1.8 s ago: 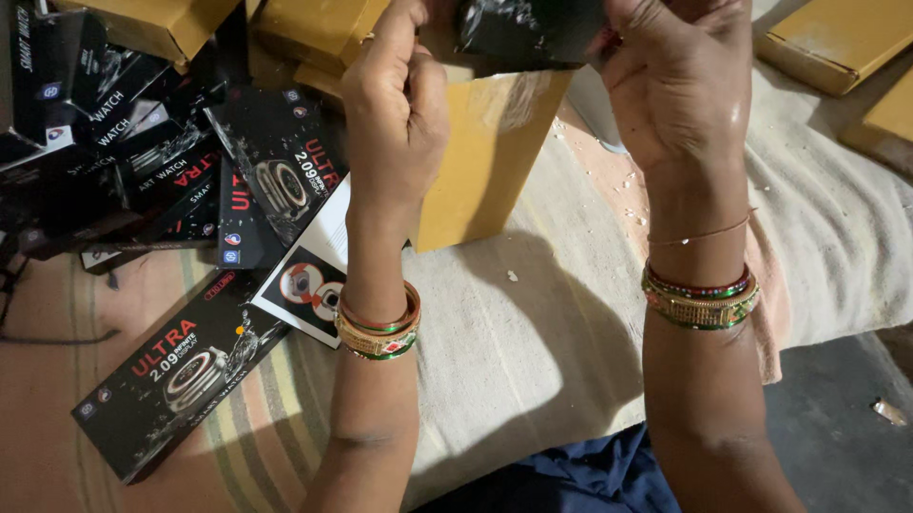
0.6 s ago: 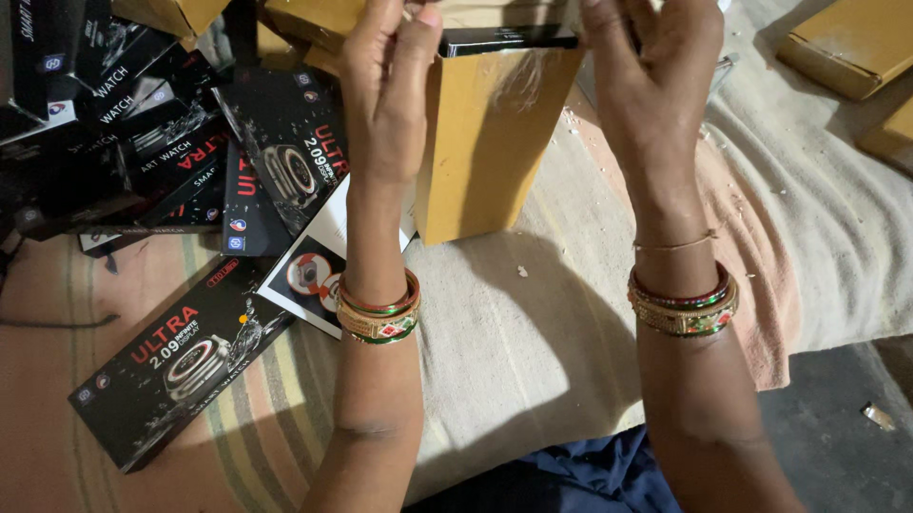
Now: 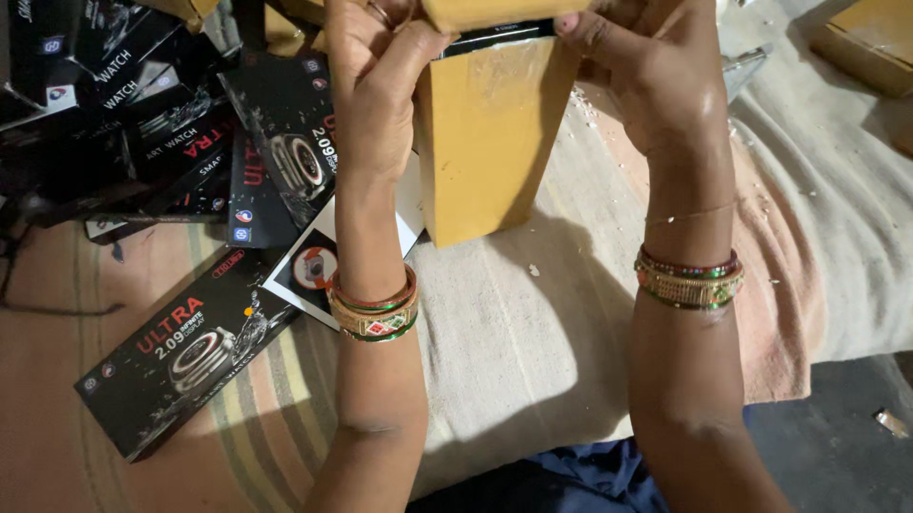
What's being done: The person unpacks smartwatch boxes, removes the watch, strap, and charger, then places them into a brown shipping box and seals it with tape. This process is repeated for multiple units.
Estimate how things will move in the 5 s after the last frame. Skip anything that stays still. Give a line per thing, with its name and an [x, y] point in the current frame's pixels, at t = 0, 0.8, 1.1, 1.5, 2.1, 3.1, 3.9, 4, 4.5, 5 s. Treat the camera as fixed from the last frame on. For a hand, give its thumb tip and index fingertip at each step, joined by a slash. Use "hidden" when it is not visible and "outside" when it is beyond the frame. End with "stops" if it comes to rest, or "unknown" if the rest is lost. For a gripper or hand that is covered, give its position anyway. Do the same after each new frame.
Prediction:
brown cardboard shipping box: [488, 140] [501, 125] [509, 126] [513, 134] [501, 136] [502, 134] [483, 142] stops
strip of clear tape: hidden hidden hidden hidden [722, 37] [728, 70] [507, 63] [504, 62] [499, 56] [497, 54]
left hand: [434, 35]/[416, 3] [479, 38]/outside [477, 42]/[502, 19] [475, 59]/[503, 41] [472, 60]/[494, 49] [480, 49]/[494, 39] [466, 65]/[481, 38] [464, 64]/[483, 40] [464, 61]/[474, 37] [450, 10]/[448, 28]
right hand: [570, 16]/[569, 8] [588, 20]/outside [586, 20]/[583, 11] [567, 67]/[579, 18] [743, 28]/[751, 32] [747, 86]/[752, 87] [549, 55]/[556, 42] [536, 52]/[545, 38] [522, 59]/[563, 48] [507, 78]/[551, 30]

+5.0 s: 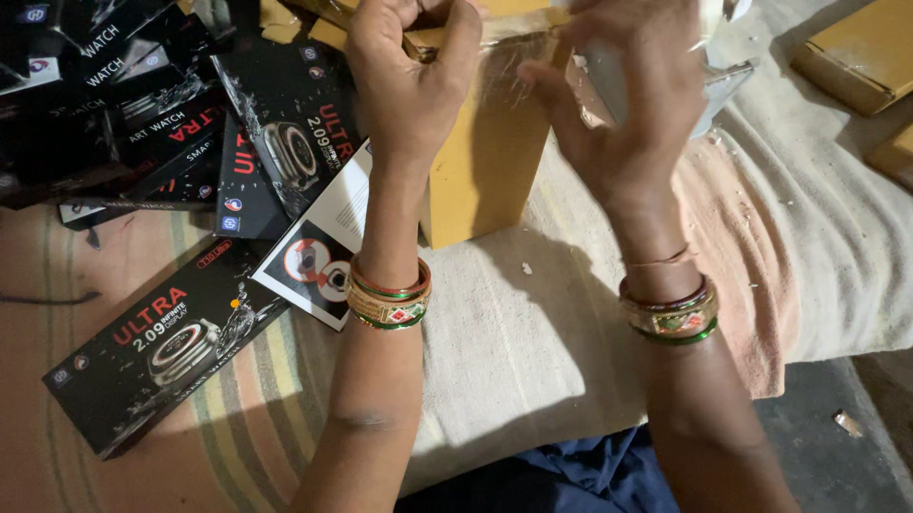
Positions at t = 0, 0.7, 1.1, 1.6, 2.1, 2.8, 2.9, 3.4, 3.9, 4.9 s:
brown cardboard shipping box: [485, 140] [502, 125] [551, 124] [519, 162] [516, 164] [522, 167] [526, 167] [529, 171] [526, 170] outside
strip of clear tape: [511, 50] [551, 23] [619, 61] [602, 134] hidden hidden hidden hidden hidden hidden
left hand: [467, 2]/[463, 21] [518, 40]/[496, 25] [488, 171]/[451, 108] [456, 73]/[441, 123] [482, 152]/[452, 158] [493, 105]/[470, 101] [492, 102]/[467, 99] [489, 103]/[461, 95] [495, 107]/[442, 104] [487, 50]/outside
right hand: [520, 75]/[569, 29] [595, 25]/[595, 23] [659, 70]/[656, 79] [464, 193]/[493, 123] [528, 152]/[581, 99] [573, 154]/[578, 131] [515, 180]/[540, 132] [474, 190]/[516, 123] [571, 151]/[644, 111] [830, 126]/[877, 94]

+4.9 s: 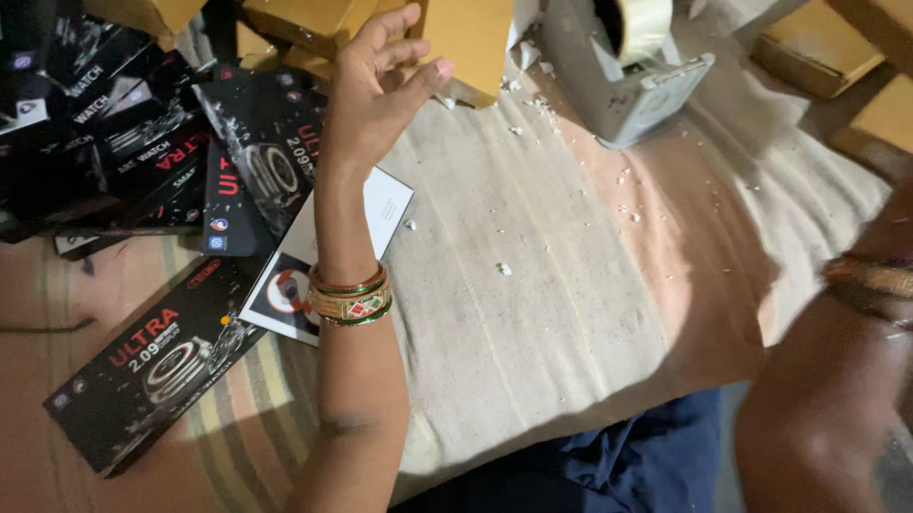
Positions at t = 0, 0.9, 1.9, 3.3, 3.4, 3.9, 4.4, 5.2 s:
smartwatch box base with white tray: [325, 256] [315, 242] [480, 169] [448, 170] [450, 167] [449, 175] [435, 166] [354, 169]
black ULTRA box lid: hidden hidden [488, 163] [468, 157] [469, 153] [511, 127] [562, 125] [546, 129]
black ULTRA smartwatch box: [265, 154] [241, 153] [287, 170] stops
smartwatch body: hidden hidden hidden hidden hidden [406, 116] [425, 127] [457, 147]
orange watch strap: hidden hidden hidden hidden hidden [455, 137] [451, 159] [446, 196]
white charging cable: hidden hidden hidden hidden hidden [451, 182] [461, 198] [478, 227]
white instruction leaflet: hidden hidden hidden hidden hidden [492, 174] [520, 147] [495, 142]
left hand: [446, 65]/[415, 7] [327, 40]/[323, 48] [381, 113]/[405, 110] [404, 126]/[451, 113] [410, 124]/[454, 115] [387, 133]/[434, 134] [442, 140]/[423, 104] [280, 130]/[332, 111]
right hand: [782, 116]/[822, 82] [339, 173]/[362, 162] [542, 235]/[496, 158] [470, 174]/[454, 108] [475, 166]/[454, 109] [516, 126]/[485, 92] [548, 123]/[533, 78] [519, 146]/[530, 83]

